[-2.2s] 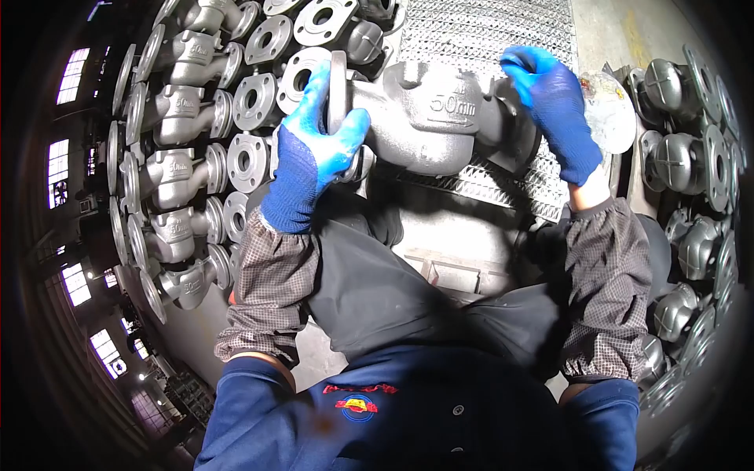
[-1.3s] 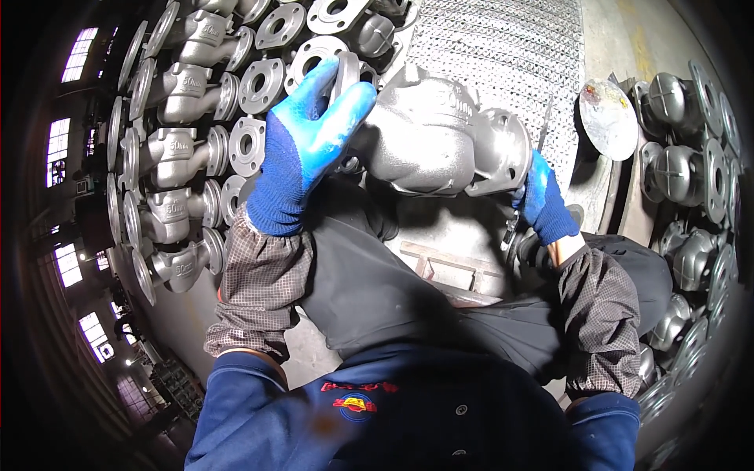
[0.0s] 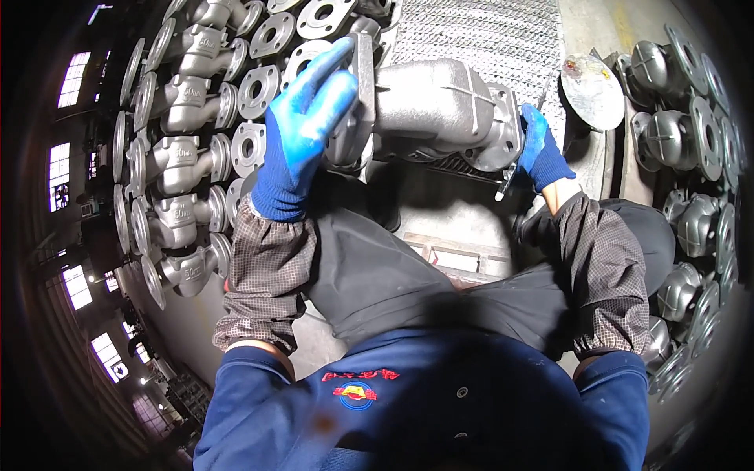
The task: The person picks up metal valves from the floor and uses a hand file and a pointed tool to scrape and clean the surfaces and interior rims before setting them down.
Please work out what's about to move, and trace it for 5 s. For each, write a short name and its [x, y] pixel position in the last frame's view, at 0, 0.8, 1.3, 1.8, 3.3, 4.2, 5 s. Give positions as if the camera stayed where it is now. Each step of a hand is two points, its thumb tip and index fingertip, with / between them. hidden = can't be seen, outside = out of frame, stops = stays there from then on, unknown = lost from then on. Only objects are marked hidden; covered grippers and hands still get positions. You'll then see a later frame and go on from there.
silver flanged valve body marked 50mm: [426, 111] [427, 132] [443, 124] [449, 119] [476, 112] [425, 126] [440, 149]
flat pointed metal scraper: [523, 147] [527, 156] [532, 154] [535, 151] [636, 62] [542, 97] [572, 126]
left hand: [356, 85]/[349, 47] [367, 100]/[336, 73] [394, 86]/[358, 44] [414, 84]/[366, 33] [444, 66]/[404, 21] [366, 86]/[385, 80] [487, 129]/[476, 117]
right hand: [507, 126]/[507, 110] [522, 116]/[498, 116] [530, 113]/[504, 110] [541, 102]/[504, 108] [599, 54]/[569, 55] [509, 91]/[487, 129] [577, 112]/[552, 108]

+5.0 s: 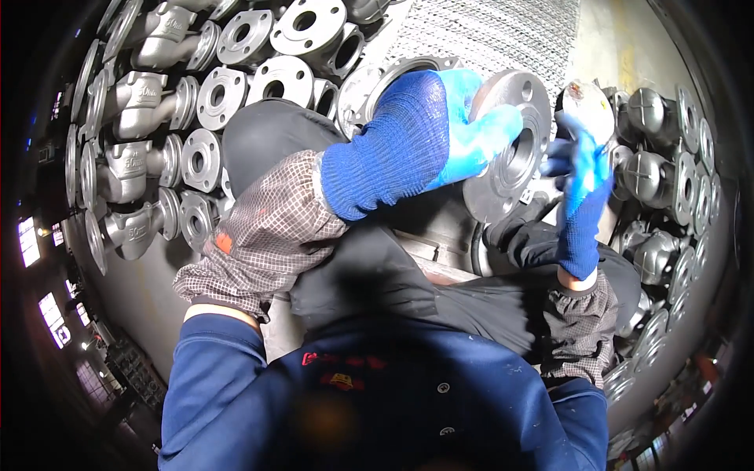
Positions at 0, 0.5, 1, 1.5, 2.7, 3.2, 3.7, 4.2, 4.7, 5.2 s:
silver flanged valve body marked 50mm: [454, 135] [457, 134] [475, 130] [428, 106] [415, 97] [434, 96] [434, 108] [450, 101] [439, 110] [456, 92]
flat pointed metal scraper: [577, 147] [575, 168] [583, 150] [509, 165] hidden [528, 140] [504, 161] [501, 174] [490, 199] [526, 172]
left hand: [511, 129]/[497, 114] [420, 45]/[419, 33] [408, 66]/[411, 67] [366, 55]/[392, 20] [326, 81]/[313, 33] [382, 42]/[349, 16] [406, 33]/[393, 5] [410, 34]/[390, 16] [385, 53]/[398, 24] [430, 67]/outside
right hand: [587, 137]/[561, 125] [558, 156]/[558, 135] [559, 148]/[557, 131] [498, 138]/[499, 120] [508, 103]/[494, 112] [528, 120]/[508, 114] [479, 145]/[492, 118] [504, 140]/[495, 131] [511, 157]/[485, 165] [541, 138]/[517, 146]

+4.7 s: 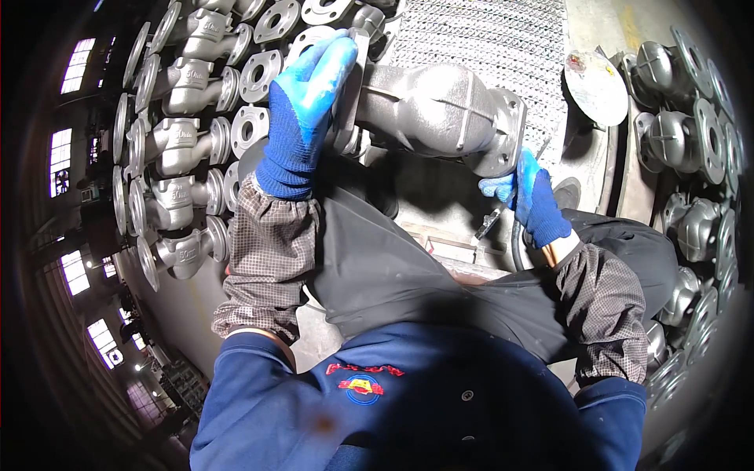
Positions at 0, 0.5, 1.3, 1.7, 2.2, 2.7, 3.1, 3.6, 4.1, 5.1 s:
silver flanged valve body marked 50mm: [434, 112] [446, 91] [423, 91] [424, 88] [426, 86] [425, 88] [419, 87] [421, 87] [420, 88] hidden
flat pointed metal scraper: [512, 192] [543, 158] [594, 147] [595, 137] [593, 138] [591, 138] [579, 123] [497, 132] stops
left hand: [356, 72]/[360, 44] [402, 74]/[360, 16] [338, 74]/[328, 42] [335, 68]/[327, 34] [341, 60]/[330, 33] [336, 66]/[329, 32] [335, 68]/[327, 37] [346, 66]/[332, 34] [348, 67]/[335, 37] unknown
right hand: [525, 145]/[502, 158] [550, 119]/[529, 133] [587, 147]/[591, 138] [598, 151]/[598, 131] unknown

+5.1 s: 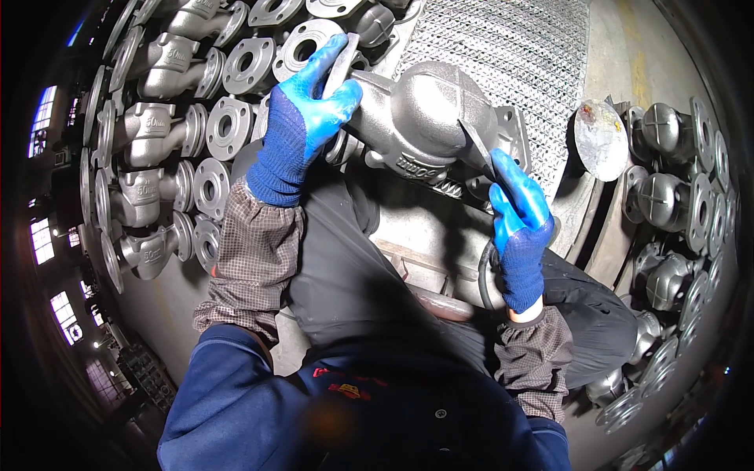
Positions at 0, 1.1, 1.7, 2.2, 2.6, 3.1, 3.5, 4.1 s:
flat pointed metal scraper: [497, 179] [558, 168] [556, 170] [553, 178] [515, 189] [507, 185] stops
right hand: [495, 188]/[503, 159] [578, 191]/[546, 147] [572, 190]/[543, 141] [573, 200]/[545, 153] [519, 207]/[521, 169] [511, 203]/[512, 166] stops

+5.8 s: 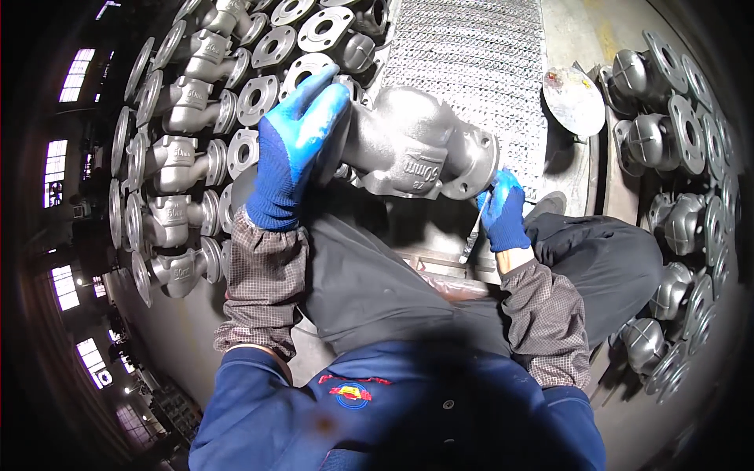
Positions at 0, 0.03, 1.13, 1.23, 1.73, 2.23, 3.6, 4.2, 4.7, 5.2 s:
silver flanged valve body marked 50mm: [406, 141] [404, 144] [449, 124] [445, 123] [393, 145] [453, 135] [680, 217] [661, 235] [658, 284] [658, 284]
flat pointed metal scraper: [481, 218] [478, 219] [561, 115] [523, 86] [503, 67] [532, 131] [691, 250] [642, 157] [548, 65] [574, 72]
left hand: [337, 94]/[336, 75] [336, 97]/[332, 75] [413, 103]/[378, 57] [414, 115]/[404, 72] [452, 59]/[440, 45] [420, 57]/[422, 67] [672, 212]/[674, 216] [621, 198]/[611, 207] [125, 347]/[89, 363] [141, 344]/[115, 334]
right hand: [491, 178]/[487, 174] [488, 177]/[484, 174] [558, 107]/[547, 90] [507, 100]/[500, 77] [471, 68]/[466, 56] [515, 140]/[507, 132] [697, 230]/[691, 236] [711, 190]/[717, 183] [548, 66]/[547, 54] [558, 65]/[552, 60]

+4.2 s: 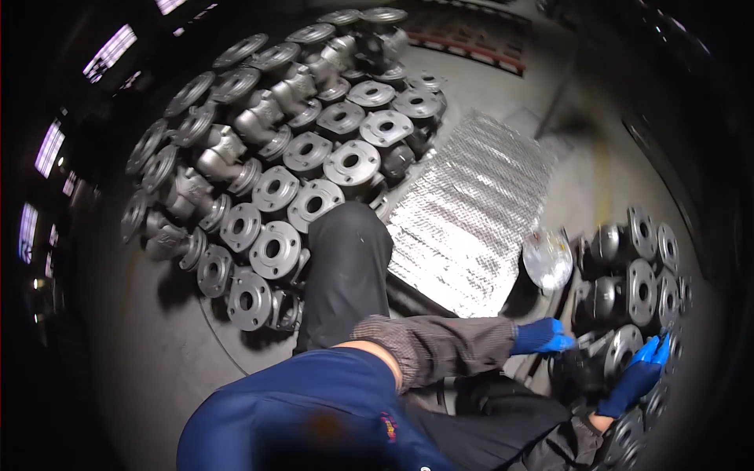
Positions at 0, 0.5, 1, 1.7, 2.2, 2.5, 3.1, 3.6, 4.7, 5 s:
silver flanged valve body marked 50mm: [595, 367] [610, 358] stops
flat pointed metal scraper: [597, 313] [547, 229] [565, 239] [285, 250] [279, 295] [275, 296] [357, 198] [509, 204] [523, 220] [536, 243]
silver flanged valve body with marked flange: [262, 304] [262, 304] [262, 304] [271, 294] [275, 310] [268, 329] [276, 227] [471, 186] [479, 194] [485, 238]
left hand: [569, 342]/[559, 349] [179, 235]/[169, 210] [142, 250]/[138, 220] [290, 318]/[275, 290] [255, 308]/[264, 313] [246, 330]/[258, 330] [223, 212]/[228, 229] [430, 171]/[438, 151] [491, 145]/[489, 157] [497, 183]/[496, 186]
right hand: [657, 340]/[665, 335] [546, 230]/[550, 221] [555, 231]/[553, 226] [283, 247]/[283, 246] [280, 296]/[285, 287] [271, 297]/[270, 292] [345, 201]/[323, 187] [509, 189]/[508, 179] [537, 202]/[521, 201] [538, 230]/[531, 227]

